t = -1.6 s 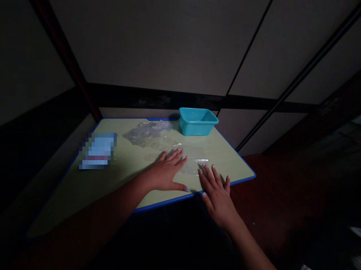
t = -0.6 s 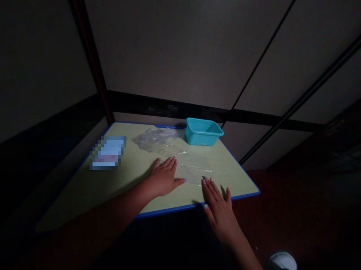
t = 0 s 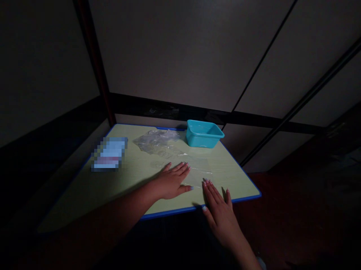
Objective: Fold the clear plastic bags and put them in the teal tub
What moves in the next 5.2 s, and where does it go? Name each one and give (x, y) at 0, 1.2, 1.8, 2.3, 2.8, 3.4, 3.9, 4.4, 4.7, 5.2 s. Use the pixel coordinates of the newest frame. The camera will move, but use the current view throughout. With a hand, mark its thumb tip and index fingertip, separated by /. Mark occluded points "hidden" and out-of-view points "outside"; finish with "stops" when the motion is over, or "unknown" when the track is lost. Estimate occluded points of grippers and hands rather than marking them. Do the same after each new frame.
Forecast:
clear plastic bag: (185, 172) (179, 175) (173, 176) (175, 176) (176, 175) stops
left hand: (192, 188)/(191, 169) (187, 183)/(185, 162) (165, 157)/(159, 147) (165, 152)/(164, 143) (167, 153)/(168, 143) (170, 162)/(169, 165) (175, 169)/(177, 158) (181, 170)/(182, 157) (181, 170)/(179, 158) (175, 168)/(172, 153)
right hand: (204, 206)/(203, 183) (196, 171)/(194, 160) (174, 156)/(181, 155) (176, 157)/(177, 155) (181, 160)/(175, 156) (180, 160)/(172, 152) (177, 168)/(176, 152) (177, 171)/(175, 153) (178, 171)/(176, 152) (182, 161)/(180, 149)

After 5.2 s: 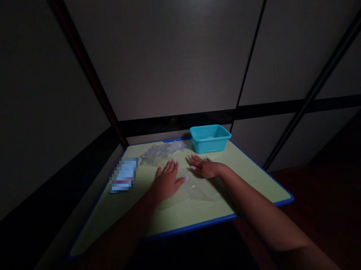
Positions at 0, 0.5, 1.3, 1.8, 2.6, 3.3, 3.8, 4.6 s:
left hand: (185, 179)/(180, 164) (192, 187)/(189, 168) (190, 184)/(184, 167) (183, 175)/(178, 162) (182, 179)/(173, 158) (182, 176)/(176, 160) (155, 153)/(141, 136) (168, 163)/(166, 161)
right hand: (191, 170)/(188, 159) (203, 166)/(198, 157) (183, 177)/(180, 163) (186, 171)/(184, 157) (182, 177)/(179, 158) (182, 174)/(177, 162) (215, 136)/(224, 117) (193, 159)/(192, 156)

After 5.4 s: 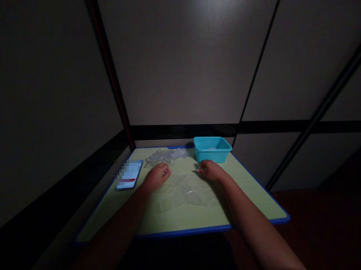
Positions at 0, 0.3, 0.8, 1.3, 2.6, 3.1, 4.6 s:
clear plastic bag: (184, 191) (183, 190) (184, 190) (183, 188) (186, 188) (188, 185) (179, 182)
left hand: (170, 172)/(169, 173) (168, 174)/(167, 172) (166, 175)/(164, 174) (162, 171)/(162, 173) (180, 188)/(179, 171) (187, 209)/(192, 209) (185, 210)/(193, 195)
right hand: (198, 171)/(201, 170) (198, 177)/(203, 168) (201, 177)/(203, 173) (201, 174)/(203, 174) (201, 171)/(199, 170) (200, 171)/(198, 170) (195, 189)/(196, 186)

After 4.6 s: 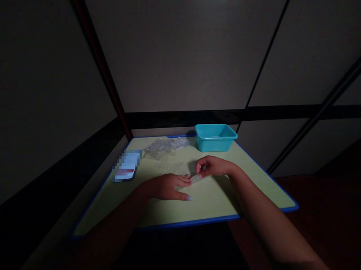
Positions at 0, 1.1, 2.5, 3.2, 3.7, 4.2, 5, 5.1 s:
left hand: (189, 201)/(196, 185) (187, 185)/(187, 179) (164, 173)/(164, 175) (166, 164)/(164, 167) (166, 162)/(163, 166) (164, 163)/(163, 165) stops
right hand: (199, 179)/(199, 175) (199, 176)/(203, 174) (200, 171)/(203, 170) (201, 164)/(202, 164) (205, 163)/(201, 160) (206, 162)/(202, 159) stops

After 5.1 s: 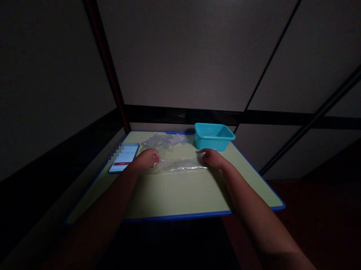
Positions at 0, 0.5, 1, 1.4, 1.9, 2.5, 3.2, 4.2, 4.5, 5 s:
left hand: (160, 161)/(158, 162) (161, 160)/(159, 161) (162, 159)/(159, 161) (161, 157)/(159, 159) (161, 157)/(159, 159) (160, 157)/(157, 160) (176, 161)/(174, 153) (186, 179)/(187, 165) (186, 179)/(186, 166) (177, 169)/(175, 156)
right hand: (202, 159)/(198, 154) (203, 156)/(202, 156) (198, 157)/(201, 158) (201, 157)/(203, 158) (201, 158)/(203, 159) (201, 159)/(203, 158) (201, 158)/(203, 158) (191, 156)/(192, 159) (185, 161)/(181, 154) (185, 165)/(181, 155)

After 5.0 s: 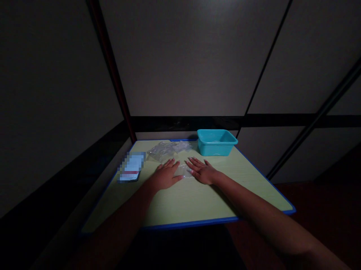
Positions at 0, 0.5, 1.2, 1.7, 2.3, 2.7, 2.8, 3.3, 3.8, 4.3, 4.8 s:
left hand: (183, 176)/(180, 163) (176, 178)/(169, 172) (163, 174)/(160, 173) (172, 175)/(171, 170) (168, 174)/(166, 175) (176, 176)/(172, 173) (175, 175)/(172, 174) (168, 174)/(168, 174) (166, 172)/(170, 171) (164, 171)/(170, 172) (163, 170)/(168, 174)

